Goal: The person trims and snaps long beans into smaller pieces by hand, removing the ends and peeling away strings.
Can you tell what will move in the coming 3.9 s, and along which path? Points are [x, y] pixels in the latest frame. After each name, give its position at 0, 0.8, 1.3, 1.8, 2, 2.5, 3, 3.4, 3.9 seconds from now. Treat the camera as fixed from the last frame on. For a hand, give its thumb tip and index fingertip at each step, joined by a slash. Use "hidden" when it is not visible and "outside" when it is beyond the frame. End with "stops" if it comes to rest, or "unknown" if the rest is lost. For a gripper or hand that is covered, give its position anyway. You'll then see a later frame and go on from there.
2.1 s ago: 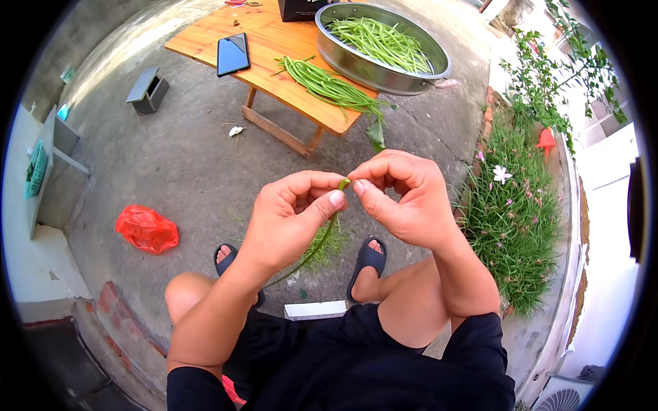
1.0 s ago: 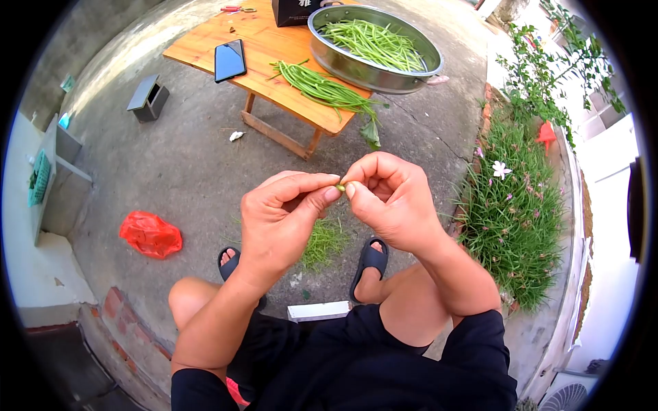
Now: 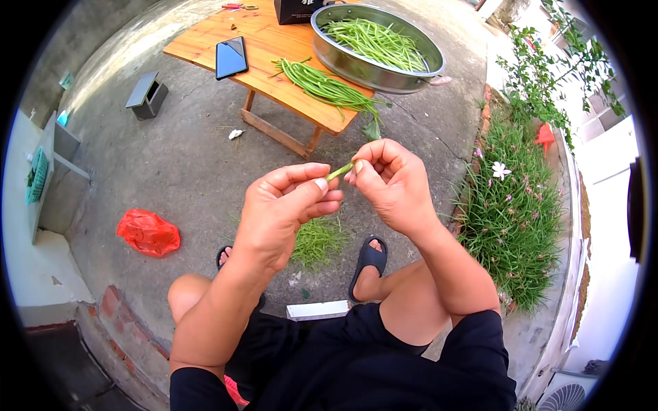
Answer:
long green bean: [339, 173] [344, 154] [344, 148] [335, 143] [327, 142] [325, 178] [321, 214] [328, 204] [334, 198]
left hand: [321, 182]/[325, 170] [285, 177]/[297, 164] [266, 173]/[278, 159] [247, 167]/[259, 150] [244, 168]/[252, 146] [276, 170]/[286, 156] [310, 184]/[321, 171] [325, 191]/[333, 173] [329, 199]/[327, 167]
right hand: [356, 168]/[356, 164] [400, 129]/[396, 133] [424, 122]/[423, 130] [438, 125]/[439, 134] [443, 128]/[444, 138] [391, 178]/[394, 181] [352, 170]/[353, 171] [346, 184]/[340, 178] [343, 195]/[340, 194]

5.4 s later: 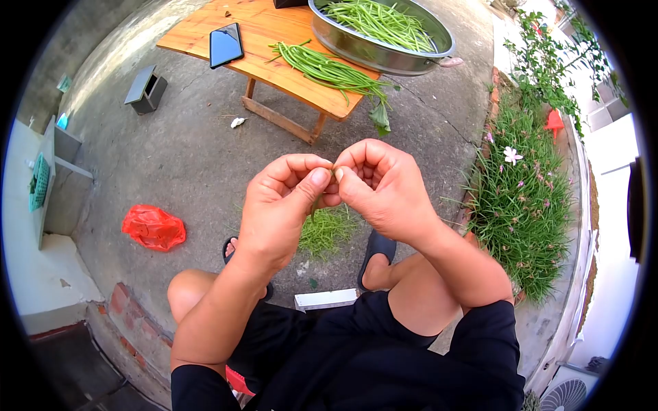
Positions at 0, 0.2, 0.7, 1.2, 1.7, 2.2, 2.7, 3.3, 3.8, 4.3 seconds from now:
long green bean: [315, 208] [321, 201] [310, 186] [284, 182] [256, 177] [223, 170] [271, 175] [336, 187] [340, 188] [321, 219]
left hand: [322, 172]/[326, 163] [318, 171]/[324, 165] [283, 150]/[291, 147] [252, 133]/[259, 131] [213, 125]/[220, 121] [170, 124]/[177, 119] [266, 156]/[283, 141] [325, 187]/[323, 150] [326, 188]/[324, 167] [319, 177]/[324, 170]
right hand: [334, 176]/[337, 174] [334, 182]/[339, 178] [333, 202]/[338, 194] [332, 234]/[337, 224] [345, 235]/[345, 226] [363, 224]/[361, 217] [331, 201]/[346, 202] [346, 187]/[341, 187] [349, 187]/[344, 188] [339, 178]/[336, 179]

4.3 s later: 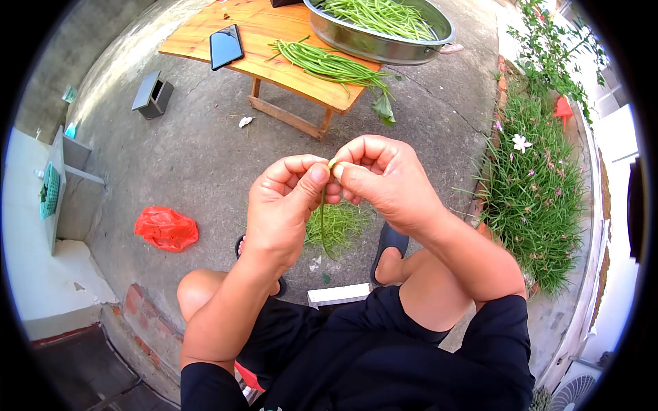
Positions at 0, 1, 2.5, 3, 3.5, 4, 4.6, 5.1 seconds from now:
long green bean: [322, 211] [311, 215] [331, 218] [310, 189] [288, 195] [271, 202] [241, 168] [296, 194]
left hand: [318, 168]/[324, 162] [318, 170]/[323, 162] [310, 170]/[322, 167] [277, 149]/[291, 149] [257, 136]/[271, 135] [230, 125]/[243, 122] [209, 126]/[221, 122] [265, 152]/[276, 146]
right hand: [338, 169]/[336, 170] [344, 164]/[335, 164] [340, 188]/[346, 183] [347, 205]/[352, 200] [347, 241]/[348, 235] [363, 300]/[361, 290] [365, 271]/[373, 263] [311, 194]/[323, 192]

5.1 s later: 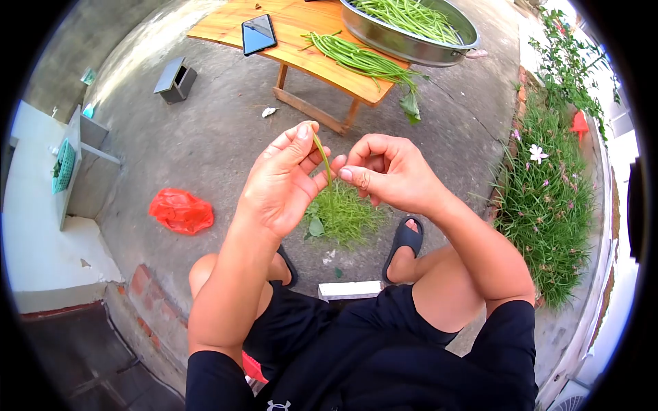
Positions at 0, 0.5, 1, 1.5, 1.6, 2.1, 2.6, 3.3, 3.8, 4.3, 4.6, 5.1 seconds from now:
long green bean: [329, 175] [330, 176] [318, 165] [351, 178] [354, 178] [356, 173] [360, 174] [359, 162] [359, 160] [362, 158] stops
left hand: [303, 131]/[313, 127] [289, 126]/[302, 123] [254, 116]/[268, 111] [310, 143]/[314, 131] [338, 171]/[343, 161] [344, 176]/[346, 172] [356, 179]/[354, 173] [352, 167]/[350, 164] [355, 170]/[356, 151] [359, 170]/[358, 151] [360, 172]/[361, 153] [363, 172]/[366, 153]
right hand: [344, 175]/[354, 175] [342, 177]/[333, 175] [344, 198]/[337, 196] [363, 185]/[358, 179] [367, 184]/[361, 178] [376, 178]/[375, 168] [377, 179]/[379, 171] [367, 165]/[365, 163] [365, 160]/[362, 159] [369, 161]/[366, 163] [370, 161]/[368, 164] [372, 163]/[372, 167]

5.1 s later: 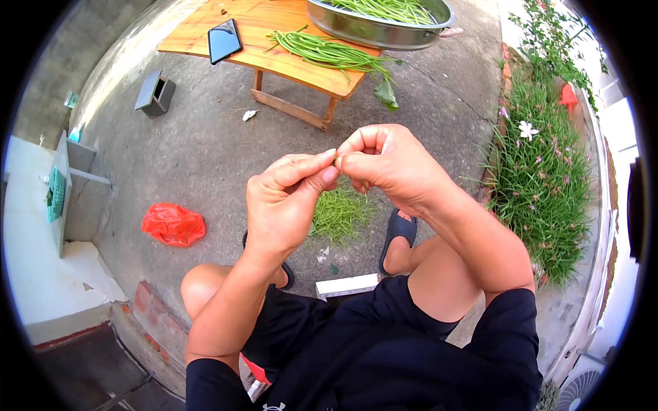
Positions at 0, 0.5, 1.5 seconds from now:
long green bean: [335, 160] [334, 159] [329, 187]
left hand: [332, 173]/[333, 152] [329, 168]/[326, 156] [323, 166]/[325, 169]
right hand: [340, 163]/[342, 166] [338, 161]/[342, 165] [338, 176]/[344, 173]

